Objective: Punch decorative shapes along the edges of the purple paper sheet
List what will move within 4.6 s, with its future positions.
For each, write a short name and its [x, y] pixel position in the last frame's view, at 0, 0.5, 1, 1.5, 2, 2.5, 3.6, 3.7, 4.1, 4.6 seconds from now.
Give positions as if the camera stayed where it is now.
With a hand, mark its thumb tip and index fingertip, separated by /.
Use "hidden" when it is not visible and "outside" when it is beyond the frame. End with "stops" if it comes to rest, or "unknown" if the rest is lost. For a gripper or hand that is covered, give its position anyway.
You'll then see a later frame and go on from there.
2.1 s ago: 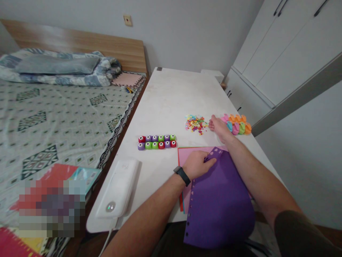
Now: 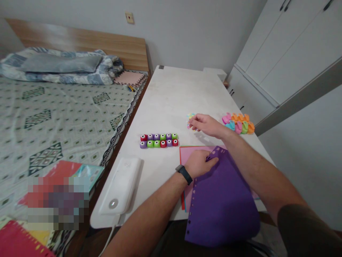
purple paper sheet: [222, 197] [217, 206] [214, 207] [219, 195] [223, 187] [222, 185] [222, 185] [222, 185] [221, 186] [222, 188]
small red craft punch: [144, 138] [144, 138] [164, 125] [189, 110] [225, 131] [227, 136] [223, 141] [223, 141] [222, 142] [221, 145]
left hand: [218, 159]/[210, 166] [217, 159]/[220, 150] [214, 157]/[215, 149] [215, 154]/[213, 159] [215, 149]/[213, 154] [215, 149]/[213, 154] [216, 148]/[212, 151] [216, 148]/[212, 152] [216, 149]/[212, 154] [216, 149]/[213, 155]
right hand: [189, 121]/[190, 125] [143, 138]/[145, 133] unknown

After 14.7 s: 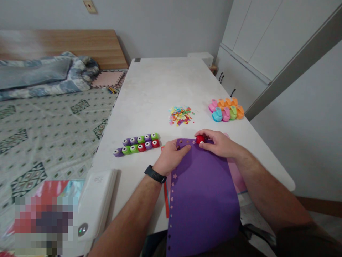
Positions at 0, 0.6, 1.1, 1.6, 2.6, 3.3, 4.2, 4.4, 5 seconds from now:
small red craft punch: [200, 139] [200, 137] [200, 137] [202, 133] [210, 130] [212, 138] [208, 140] stops
right hand: [200, 145]/[195, 138] [200, 141]/[196, 136] [200, 139]/[196, 135] [202, 133]/[199, 131] [209, 126]/[205, 130] [203, 141]/[200, 140] [198, 142]/[197, 142] stops

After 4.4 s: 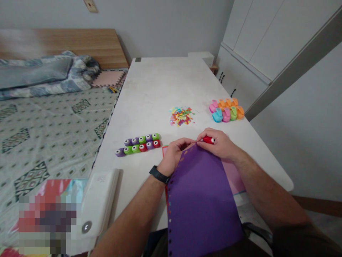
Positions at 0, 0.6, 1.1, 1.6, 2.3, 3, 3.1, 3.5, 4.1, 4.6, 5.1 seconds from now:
small red craft punch: [209, 140] [209, 141] [209, 139] [210, 139] [209, 140] [210, 137] [211, 135] [211, 131] [210, 127] stops
left hand: [198, 148]/[197, 146] [199, 148]/[196, 147] [192, 133]/[189, 136] [188, 119]/[185, 121] [187, 132]/[185, 134] [188, 146]/[189, 146] [187, 145]/[188, 147] stops
right hand: [199, 143]/[197, 143] [199, 144]/[198, 144] [200, 142]/[198, 142] [201, 142]/[199, 142] [201, 142]/[199, 142] [201, 139]/[199, 139] [202, 136]/[200, 136] [212, 126]/[204, 128] [212, 123]/[206, 123] [207, 126]/[205, 125] [210, 122]/[207, 122]

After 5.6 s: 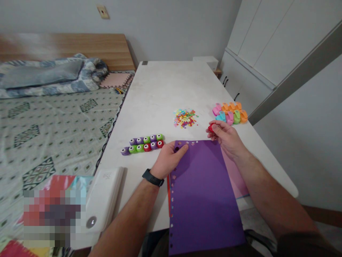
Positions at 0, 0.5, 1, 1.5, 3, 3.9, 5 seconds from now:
small red craft punch: [212, 128] [213, 128] [213, 128] [213, 129] [237, 117] [226, 127] [224, 128]
right hand: [213, 126]/[211, 124] [214, 126]/[212, 124] [216, 123]/[212, 124] [214, 126]/[212, 125] [230, 116]/[234, 114] [223, 128]/[225, 124] [224, 126]/[229, 121]

